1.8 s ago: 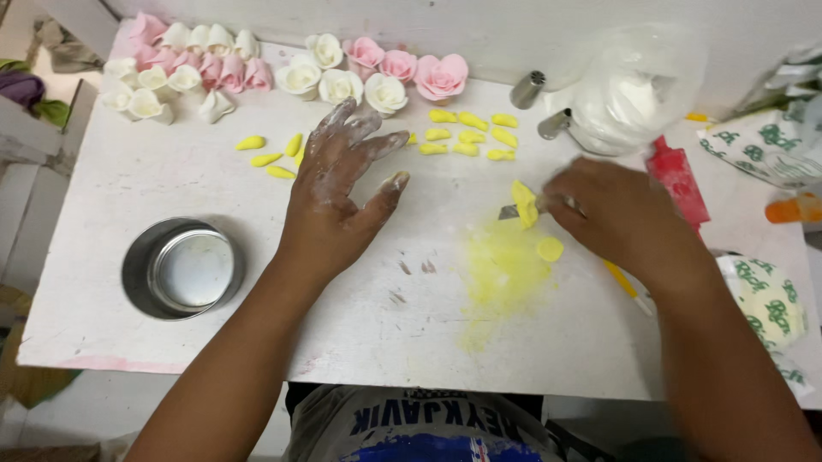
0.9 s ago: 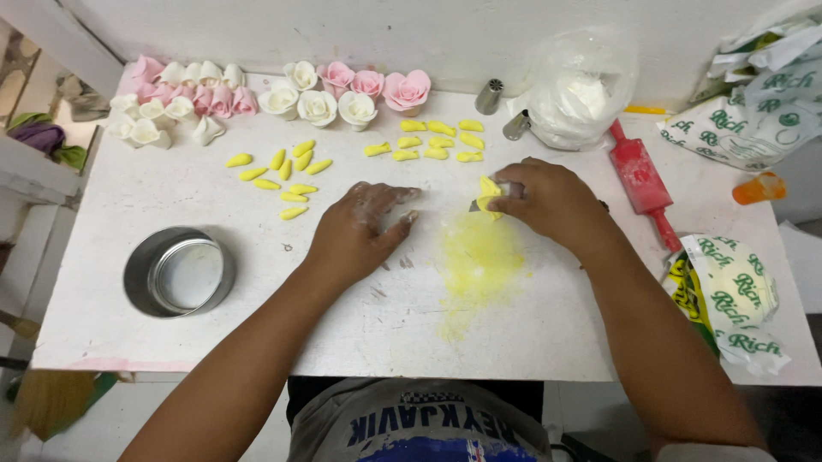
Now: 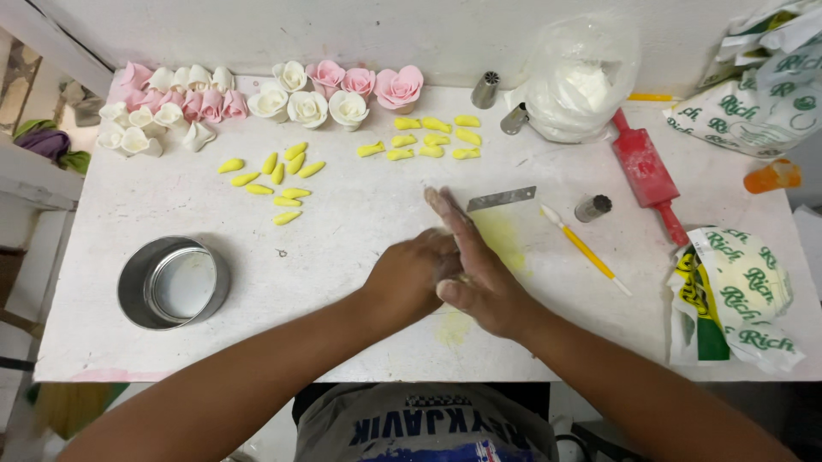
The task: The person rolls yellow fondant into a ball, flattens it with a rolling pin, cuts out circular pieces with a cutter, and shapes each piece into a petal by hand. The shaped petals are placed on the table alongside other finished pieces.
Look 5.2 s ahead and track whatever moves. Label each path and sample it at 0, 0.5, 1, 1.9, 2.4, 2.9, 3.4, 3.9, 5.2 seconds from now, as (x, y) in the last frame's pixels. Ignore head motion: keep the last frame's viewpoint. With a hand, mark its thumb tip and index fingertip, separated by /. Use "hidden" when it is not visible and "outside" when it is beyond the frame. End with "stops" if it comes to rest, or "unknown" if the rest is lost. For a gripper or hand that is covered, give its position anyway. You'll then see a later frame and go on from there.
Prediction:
large piece of yellow fondant: hidden hidden (481, 286) hidden hidden (493, 245) (491, 248) (488, 250) hidden
left hand: (456, 279)/(459, 264) (445, 286)/(444, 287) (477, 301)/(482, 270) (482, 270)/(472, 240) (483, 258)/(474, 257) (478, 250)/(472, 193) (467, 252)/(466, 244) (473, 256)/(470, 190) (482, 288)/(480, 272)
right hand: (435, 287)/(432, 198) (454, 258)/(451, 173) (547, 225)/(514, 166) (597, 195)/(537, 163) (475, 230)/(484, 148) (593, 180)/(553, 146) (451, 230)/(468, 146) (591, 186)/(550, 147) (507, 226)/(503, 151)

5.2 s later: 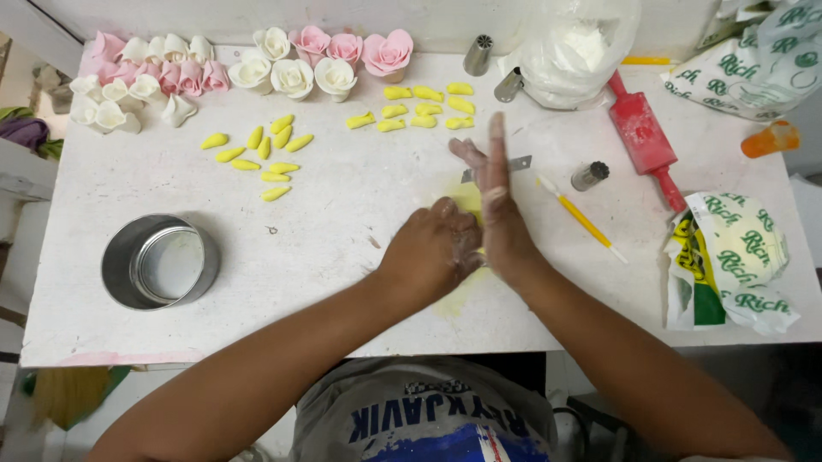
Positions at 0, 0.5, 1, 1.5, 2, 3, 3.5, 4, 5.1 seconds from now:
left hand: (479, 261)/(476, 245) (457, 242)/(454, 237) (479, 256)/(469, 246) (459, 229)/(456, 224) (468, 240)/(455, 225) (470, 233)/(457, 222) (463, 227)/(470, 183) (464, 222)/(458, 215) (452, 269)/(448, 258)
right hand: (504, 191)/(499, 116) (473, 196)/(477, 118) (486, 206)/(492, 126) (489, 188)/(491, 113) (449, 197)/(467, 131) (458, 200)/(478, 110) (538, 137)/(523, 104) (453, 187)/(475, 108) (445, 267)/(444, 175)

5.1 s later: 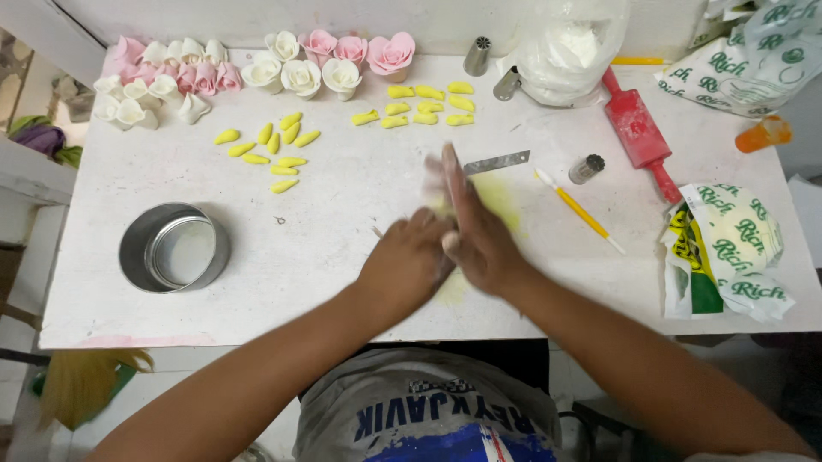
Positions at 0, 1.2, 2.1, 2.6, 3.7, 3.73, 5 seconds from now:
large piece of yellow fondant: hidden (478, 209) (476, 232) (474, 249) stops
red rolling pin: (637, 128) (637, 128) (637, 128) (637, 128) (637, 128) (639, 124) (491, 246)
left hand: (454, 255)/(451, 246) (469, 218)/(472, 183) (382, 161)/(387, 147) (378, 146)/(387, 108) (495, 255)/(488, 219) (494, 251)/(485, 225) (474, 191)/(474, 137)
right hand: (447, 244)/(447, 160) (543, 126)/(532, 97) (405, 213)/(413, 136) (473, 233)/(460, 149) (633, 179)/(671, 156) (631, 176)/(669, 154) (508, 261)/(507, 212)

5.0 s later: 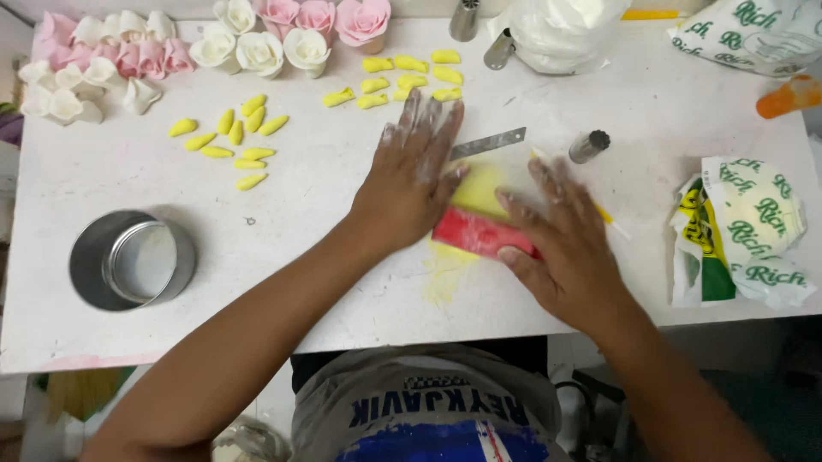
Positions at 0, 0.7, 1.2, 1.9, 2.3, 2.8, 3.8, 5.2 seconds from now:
large piece of yellow fondant: (452, 254) (452, 254) (452, 254) (479, 256) (467, 207) (467, 207) (472, 206) (457, 227)
red rolling pin: (483, 236) (483, 227) (556, 188) (596, 179) (616, 178) (660, 181) (624, 185) (605, 187)
left hand: (464, 170)/(462, 107) (459, 167)/(465, 109) (459, 216)/(472, 178) (480, 245)/(494, 227) (456, 163)/(470, 128) (572, 53)/(547, 31) (458, 224)/(458, 176) (451, 209)/(453, 177)
right hand: (503, 249)/(501, 194) (505, 238)/(506, 173) (558, 231)/(581, 189) (591, 224)/(615, 189) (602, 227)/(630, 192) (638, 227)/(667, 185) (616, 228)/(638, 193) (596, 228)/(624, 189)

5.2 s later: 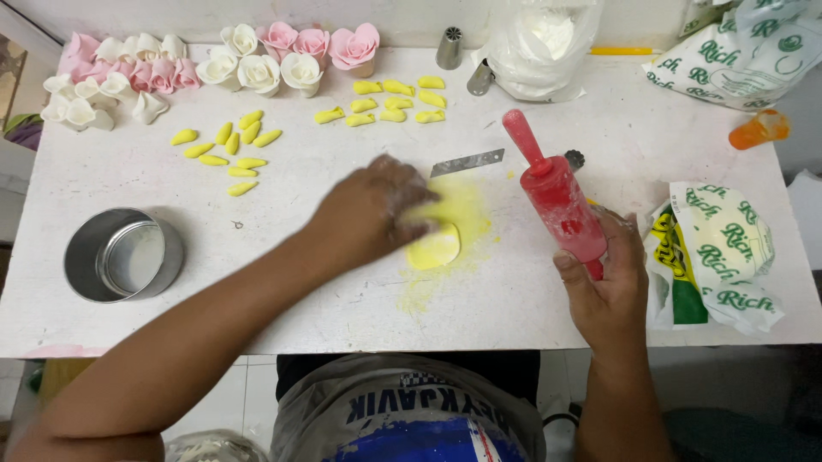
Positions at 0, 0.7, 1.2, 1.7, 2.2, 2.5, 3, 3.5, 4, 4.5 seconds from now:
large piece of yellow fondant: (433, 245) (437, 210) (428, 233) (428, 233) (428, 233) (445, 253) (427, 230) (426, 274) stops
red rolling pin: (563, 209) (559, 210) (440, 269) (440, 247) (444, 262) (446, 278) (479, 277) (474, 249) (433, 258) (434, 258)
left hand: (427, 227)/(431, 198) (437, 266)/(434, 196) (401, 236)/(399, 170) (404, 214)/(410, 161) (405, 229)/(419, 182) (438, 268)/(450, 234) (416, 210)/(422, 194) (369, 228)/(377, 171) (403, 208)/(417, 159) (397, 215)/(415, 174)
right hand: (562, 249)/(588, 214) (559, 251)/(584, 215) (462, 300)/(461, 252) (476, 249)/(461, 202) (466, 300)/(475, 241) (461, 302)/(484, 255) (500, 288)/(523, 268) (494, 288)/(510, 246) (462, 270)/(464, 219) (466, 266)/(469, 210)

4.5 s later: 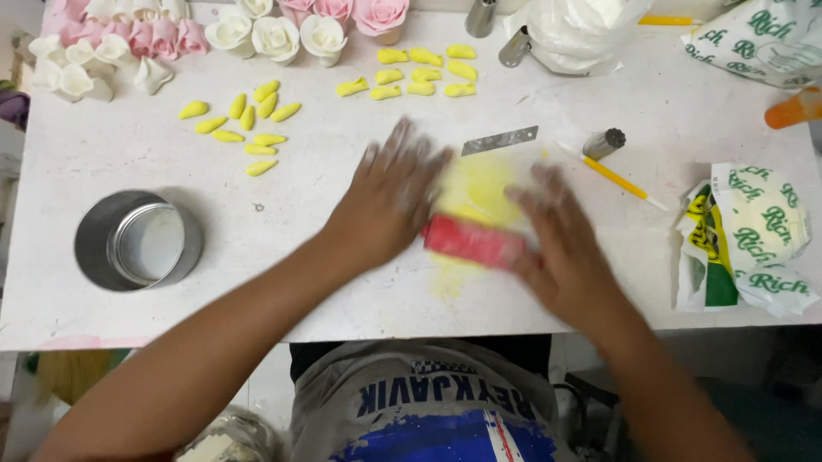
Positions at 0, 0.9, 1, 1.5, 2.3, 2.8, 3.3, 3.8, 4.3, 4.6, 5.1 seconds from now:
large piece of yellow fondant: (460, 261) (472, 236) (472, 239) (492, 193) (454, 215) stops
red rolling pin: (475, 243) (644, 161) (716, 122) (659, 95) (648, 101) stops
metal piping tip: (604, 144) (604, 144) (604, 144) (604, 144) (564, 164) (467, 192) (471, 195) (567, 176) (501, 199) (491, 203) (519, 203)
left hand: (431, 197)/(450, 153) (465, 221)/(467, 185) (468, 223)/(470, 195) (481, 224)/(485, 204) (428, 186)/(441, 142) (406, 177)/(428, 137) (458, 226)/(458, 171) (455, 230)/(460, 171) (453, 234)/(462, 180) stops
right hand: (505, 250)/(510, 192) (637, 218)/(692, 169) (701, 172)/(765, 125) (662, 124)/(697, 92) (554, 181)/(556, 142) (477, 199)/(465, 178) (474, 211)/(466, 182) (563, 192)/(571, 169) (501, 217)/(500, 182) (495, 214)/(491, 187) (526, 221)/(528, 185)

